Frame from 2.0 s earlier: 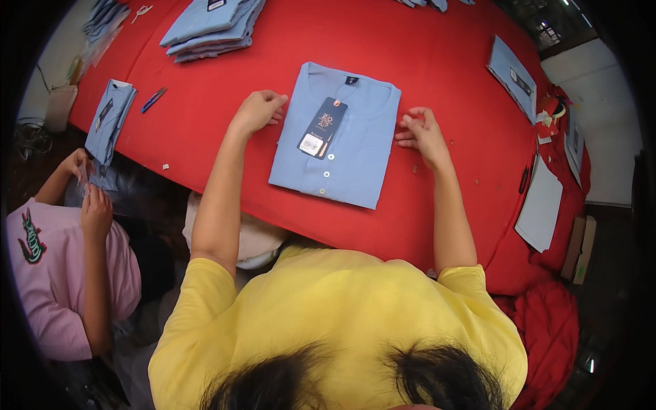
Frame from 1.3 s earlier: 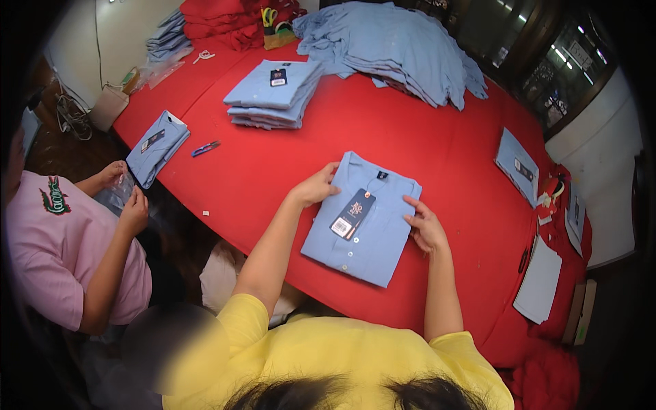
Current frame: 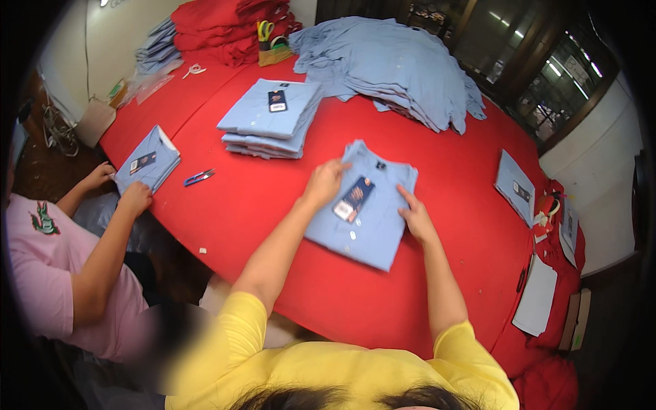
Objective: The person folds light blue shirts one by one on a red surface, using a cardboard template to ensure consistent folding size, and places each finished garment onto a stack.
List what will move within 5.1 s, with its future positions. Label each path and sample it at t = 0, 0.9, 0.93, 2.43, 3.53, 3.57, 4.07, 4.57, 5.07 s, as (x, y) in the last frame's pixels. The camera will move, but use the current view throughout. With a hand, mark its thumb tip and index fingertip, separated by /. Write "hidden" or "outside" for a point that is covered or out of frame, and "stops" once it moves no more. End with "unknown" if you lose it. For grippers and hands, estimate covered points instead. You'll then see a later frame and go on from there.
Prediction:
light blue folded shirt with tag: (363, 207) (367, 139) (370, 139) (351, 136) stops
light blue shirt with tag: (384, 61) (396, 61) (397, 60) (433, 302) (428, 233) (426, 237) (416, 266) (412, 282) (407, 280)
left hand: (339, 173)/(348, 164) (380, 165)/(371, 139) (381, 165)/(373, 139) (427, 213)/(421, 204) (390, 215)/(388, 187) (378, 233)/(377, 208) (296, 280)/(284, 279) (282, 287)/(278, 275) (311, 264)/(302, 245)
right hand: (400, 211)/(398, 186) (448, 128)/(450, 123) (446, 133)/(448, 127) (475, 245)/(474, 234) (466, 281)/(483, 267) (452, 293)/(470, 278) (469, 337)/(474, 332) (489, 344)/(491, 335) (479, 303)/(493, 294)

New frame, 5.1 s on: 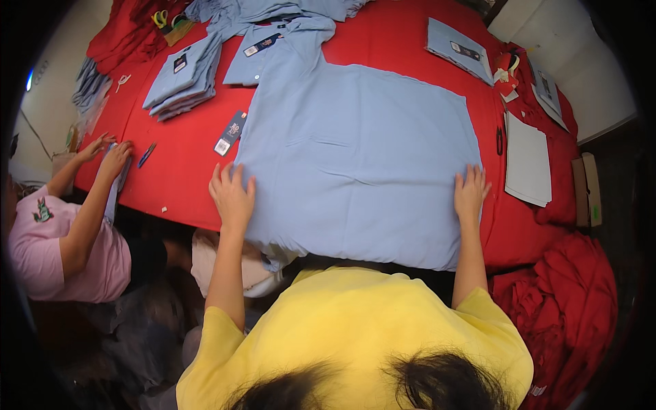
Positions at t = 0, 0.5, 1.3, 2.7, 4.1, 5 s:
light blue shirt with tag: (354, 164) (364, 160) (359, 164) (368, 156) (365, 162) (352, 159)
cardboard folding template: (527, 160) (527, 160) (528, 160) (526, 163) (283, 140) (289, 139)
left hand: (251, 180)/(237, 166) (272, 109)/(263, 91) (237, 100)/(231, 97) (231, 162)/(229, 161) (227, 166)/(226, 149) (290, 145)/(269, 127)
right hand: (457, 175)/(471, 163) (440, 105)/(451, 91) (499, 155)/(515, 152) (502, 162)/(513, 167) (312, 102)/(313, 101) (302, 99)/(302, 91)

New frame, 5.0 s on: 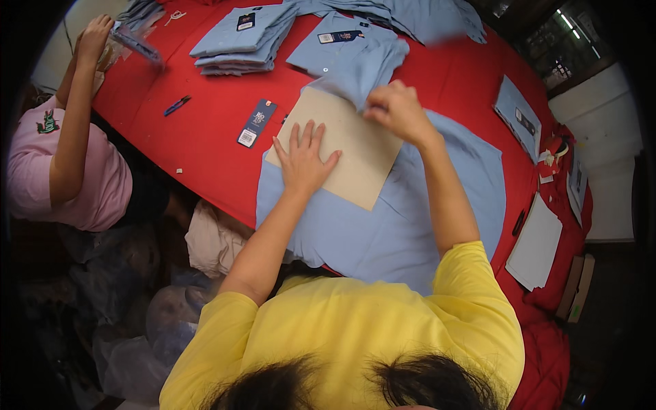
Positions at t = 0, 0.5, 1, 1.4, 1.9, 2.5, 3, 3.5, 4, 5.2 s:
light blue shirt with tag: (395, 195) (392, 199) (398, 214) (397, 215) (391, 208) (388, 210) (384, 205) (388, 198) (399, 177) (394, 177)
cardboard folding template: (338, 147) (297, 116) stops
left hand: (336, 153)/(321, 125) (320, 147)/(316, 114) (311, 148)/(322, 129) (311, 160)/(324, 131) (314, 155)/(317, 140) (309, 151)/(310, 139) (306, 145)/(313, 125) (307, 96)/(316, 113) (313, 124)/(306, 112) (280, 147)/(270, 141)
right hand: (369, 114)/(371, 105) (323, 174)/(320, 158) (505, 205)/(508, 201) (490, 222)/(506, 210) (381, 196)/(392, 183) (386, 237)/(382, 230) (294, 285)/(310, 275) (358, 128)/(325, 133) (429, 285)/(441, 279) (479, 222)/(497, 222)

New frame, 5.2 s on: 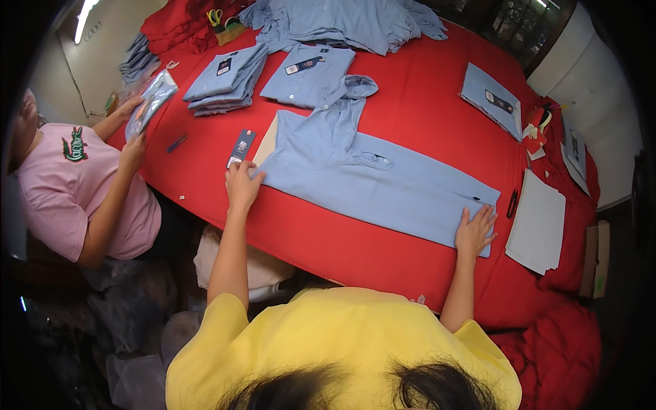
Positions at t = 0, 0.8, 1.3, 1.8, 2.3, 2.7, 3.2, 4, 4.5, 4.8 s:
light blue shirt with tag: (369, 182) (379, 183) (367, 181) (377, 182) (386, 187) (368, 178) (364, 178) (311, 160) (407, 185) (412, 182)
cardboard folding template: (266, 141) (266, 141) (266, 141) (266, 141) (266, 141) (266, 141) (266, 141) (335, 187) (383, 220) (380, 218)
left hand: (262, 171)/(253, 167) (296, 165)/(289, 132) (302, 166)/(286, 128) (282, 146)/(291, 138) (366, 185)/(369, 157) (389, 192)/(396, 171) (424, 203)/(421, 187) (275, 141)/(265, 136) (371, 200)/(361, 199) (366, 174)/(354, 173)
right hand: (467, 210)/(488, 207) (398, 175)/(405, 151) (353, 79)/(347, 71) (388, 193)/(378, 186) (479, 233)/(494, 236) (410, 210)/(417, 200) (442, 207)/(446, 210) (365, 183)/(372, 170) (386, 169)/(400, 147) (404, 221)/(410, 209)

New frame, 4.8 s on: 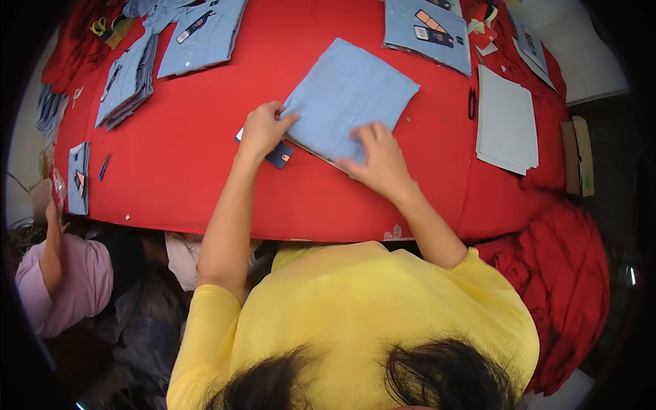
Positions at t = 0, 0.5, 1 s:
left hand: (292, 111)/(280, 114) (295, 112)/(284, 114) (291, 117)/(286, 100)
right hand: (351, 150)/(354, 134) (367, 171)/(367, 166) (387, 170)/(381, 158)

